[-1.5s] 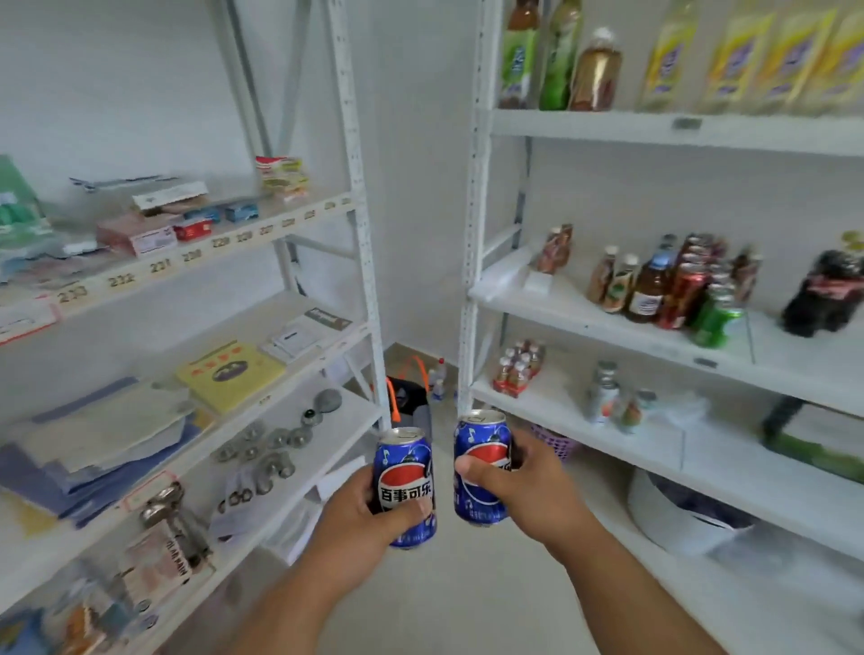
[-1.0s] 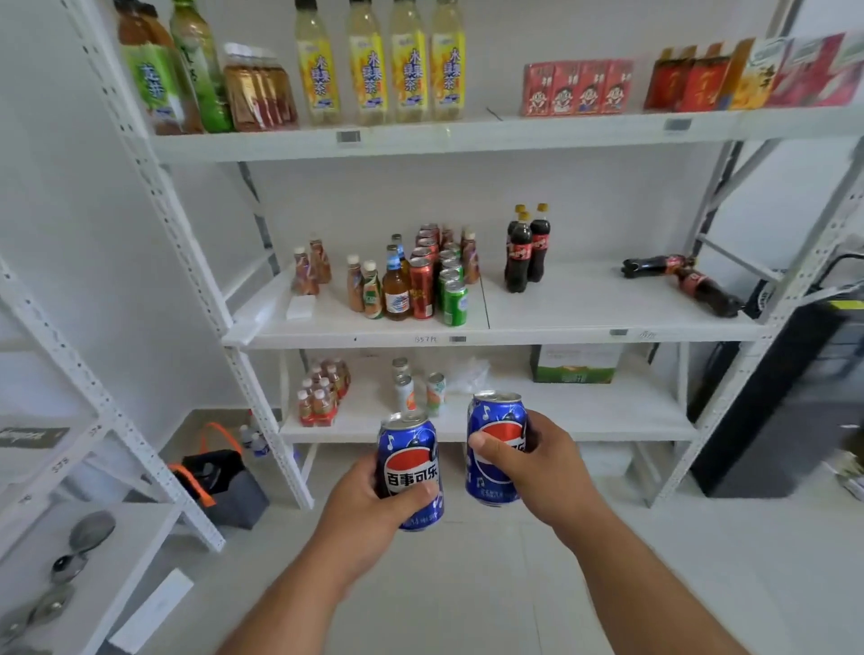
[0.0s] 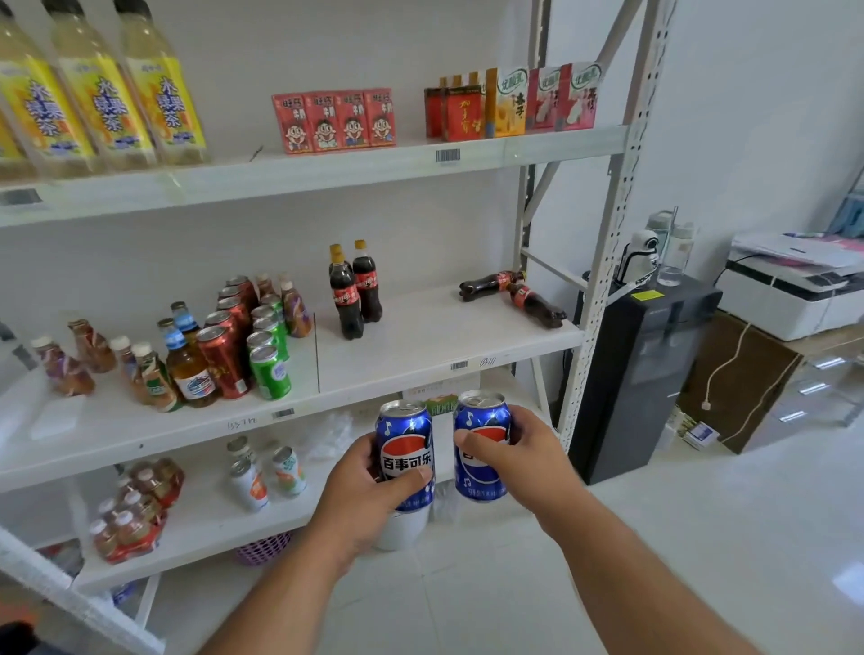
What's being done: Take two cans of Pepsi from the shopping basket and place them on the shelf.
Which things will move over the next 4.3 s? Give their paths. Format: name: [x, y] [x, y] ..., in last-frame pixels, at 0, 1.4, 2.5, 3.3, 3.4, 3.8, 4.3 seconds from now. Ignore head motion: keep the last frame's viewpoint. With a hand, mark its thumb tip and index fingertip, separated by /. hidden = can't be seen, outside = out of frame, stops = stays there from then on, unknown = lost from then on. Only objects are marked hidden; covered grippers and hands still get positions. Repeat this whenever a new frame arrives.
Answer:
blue Pepsi can: [405, 455] [458, 325] [435, 311] [431, 310] [432, 310] [430, 314] [427, 304]
blue Pepsi can: [481, 446] [495, 318] [465, 304] [460, 313] [459, 315] [457, 313] [451, 302]
left hand: [427, 475]/[406, 438] [469, 339]/[454, 322] [446, 329]/[432, 311] [442, 333]/[428, 309] [440, 334]/[429, 312] [435, 337]/[424, 319] [433, 325]/[422, 308]
right hand: [460, 435]/[481, 413] [486, 310]/[491, 302] [457, 306]/[461, 292] [458, 327]/[464, 312] [464, 327]/[471, 318] [462, 323]/[465, 321] [458, 314]/[457, 312]

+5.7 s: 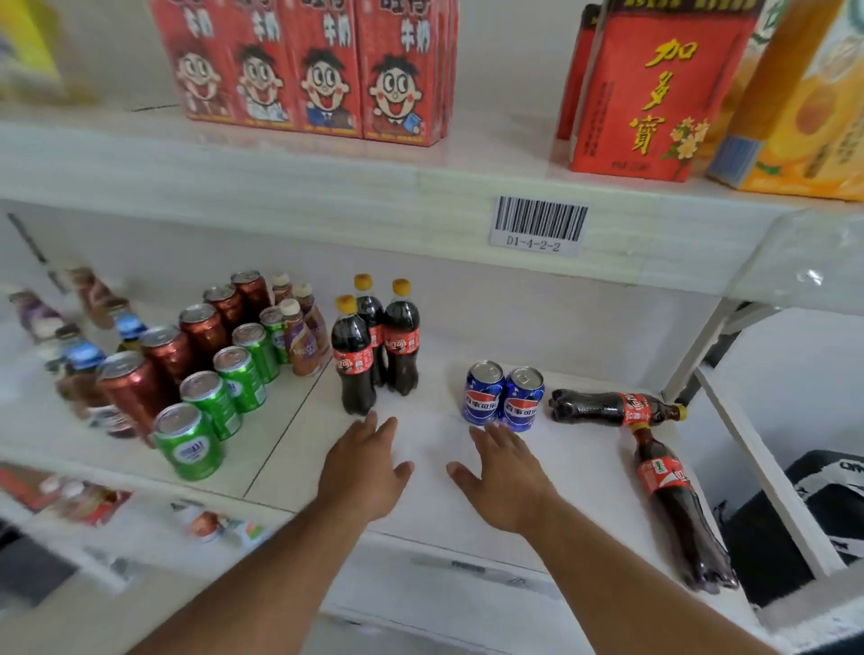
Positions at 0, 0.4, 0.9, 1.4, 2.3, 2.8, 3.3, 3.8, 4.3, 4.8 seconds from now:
left hand: [412, 452]/[389, 407] [280, 631]/[232, 579] outside unknown
right hand: [452, 456]/[474, 418] [317, 603]/[335, 519] outside unknown

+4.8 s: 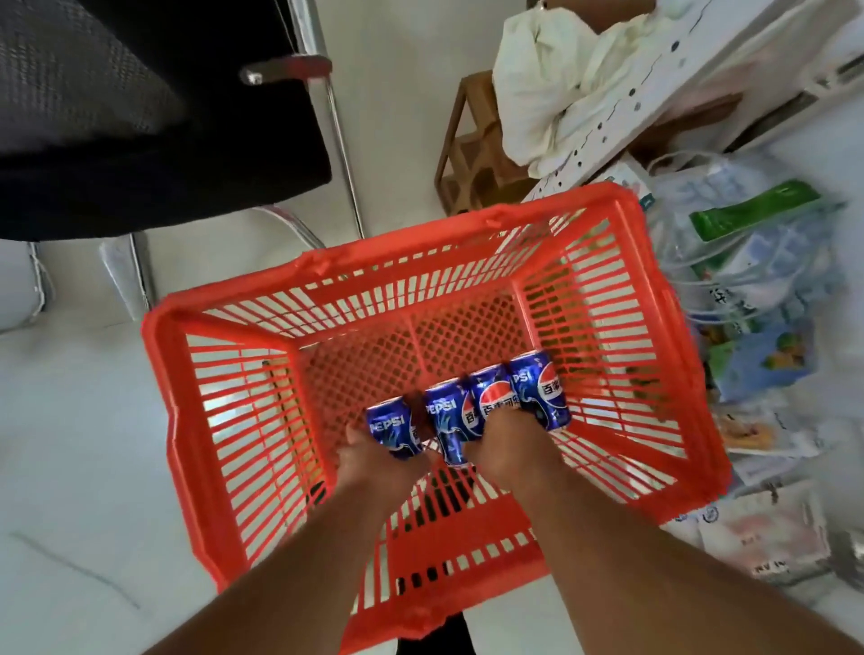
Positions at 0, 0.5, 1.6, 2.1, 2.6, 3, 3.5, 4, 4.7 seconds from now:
blue Pepsi can: [393, 431] [391, 440] [384, 434] [382, 413] [719, 586] hidden hidden hidden hidden
blue Pepsi can: [452, 420] [444, 414] [431, 417] [453, 406] outside hidden hidden hidden hidden
left hand: [437, 454]/[374, 445] [399, 456]/[347, 439] [420, 461]/[369, 432] [410, 459]/[398, 441] outside unknown
right hand: [466, 444]/[482, 442] [440, 443]/[460, 442] [406, 453]/[428, 436] [424, 446]/[452, 411] outside unknown

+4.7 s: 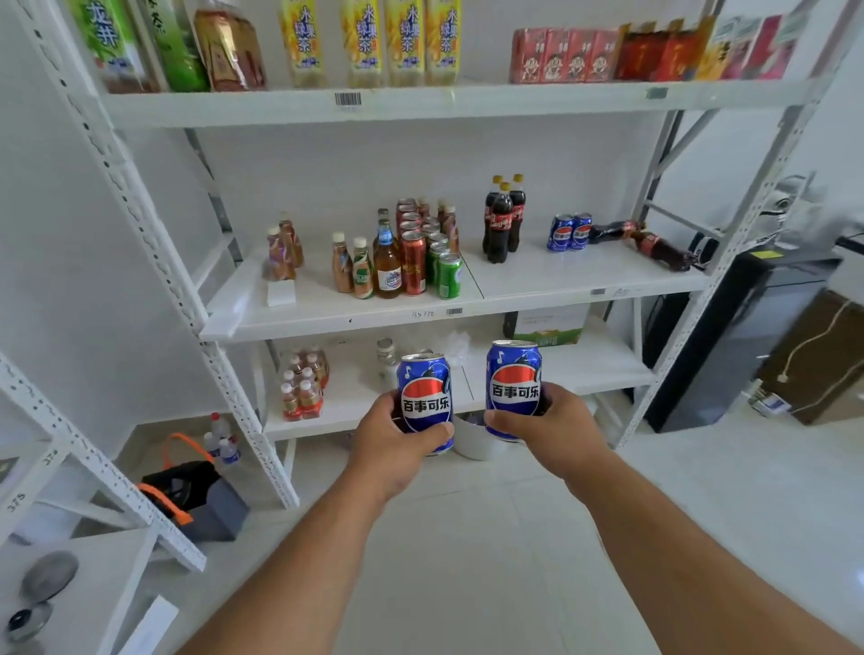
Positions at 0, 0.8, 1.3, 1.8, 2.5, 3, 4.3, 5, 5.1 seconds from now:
blue Pepsi can: [424, 402] [600, 314] [585, 276] [594, 258] [610, 243] [586, 244] [574, 252] [568, 246] [568, 245]
blue Pepsi can: [513, 389] [659, 324] [641, 284] [639, 268] [637, 253] [610, 257] [590, 258] [582, 252] [582, 251]
left hand: [450, 429]/[423, 395] [623, 335]/[590, 310] [603, 294]/[579, 276] [610, 272]/[588, 257] [625, 255]/[604, 244] [598, 257]/[583, 246] [581, 270]/[567, 255] [574, 263]/[561, 249] [572, 261]/[560, 248]
right hand: [486, 417]/[509, 390] [658, 334]/[672, 316] [634, 290]/[650, 275] [635, 270]/[643, 259] [642, 251]/[646, 242] [613, 257]/[615, 252] [604, 260]/[602, 256] [594, 254]/[596, 251] [593, 254]/[595, 251]

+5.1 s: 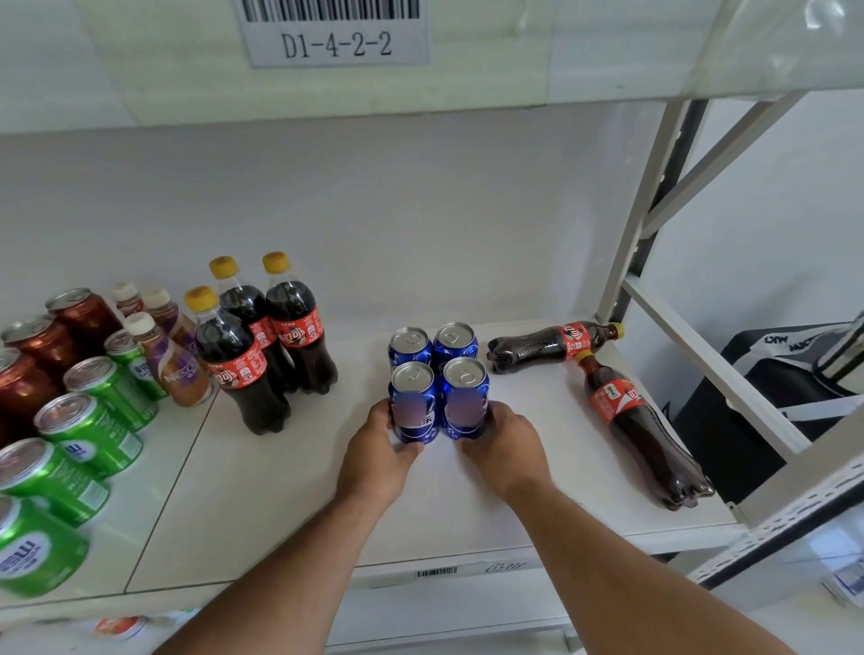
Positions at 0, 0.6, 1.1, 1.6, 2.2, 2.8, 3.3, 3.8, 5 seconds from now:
left hand: [420, 443]/[402, 404] [413, 442]/[377, 395] [285, 512]/[238, 469] outside unknown
right hand: [465, 430]/[471, 423] [472, 441]/[494, 407] [303, 528]/[326, 464] outside unknown

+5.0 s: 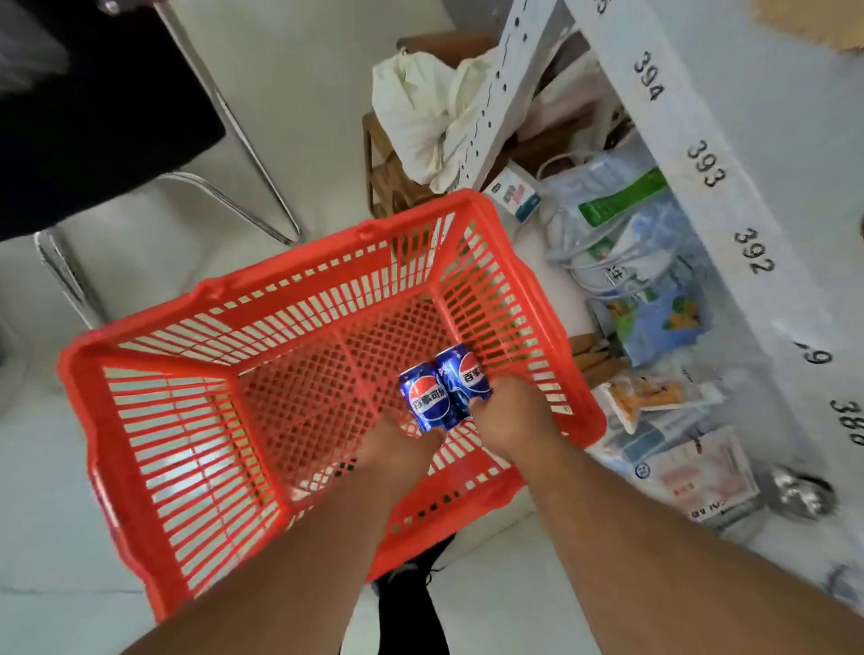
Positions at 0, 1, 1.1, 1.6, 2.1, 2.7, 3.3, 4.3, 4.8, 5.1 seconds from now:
blue Pepsi can: [427, 397] [400, 393] [402, 392] [398, 391] [395, 397] hidden hidden hidden hidden hidden
blue Pepsi can: [464, 380] [440, 382] [441, 381] [444, 376] [562, 401] hidden hidden hidden hidden hidden
left hand: [439, 422]/[393, 415] [428, 413]/[406, 408] [430, 414]/[405, 406] [419, 414]/[409, 405] [436, 459]/[402, 412] unknown
right hand: [477, 404]/[474, 403] [431, 409]/[441, 399] [435, 409]/[440, 401] [421, 412]/[439, 393] [489, 471]/[524, 419] unknown

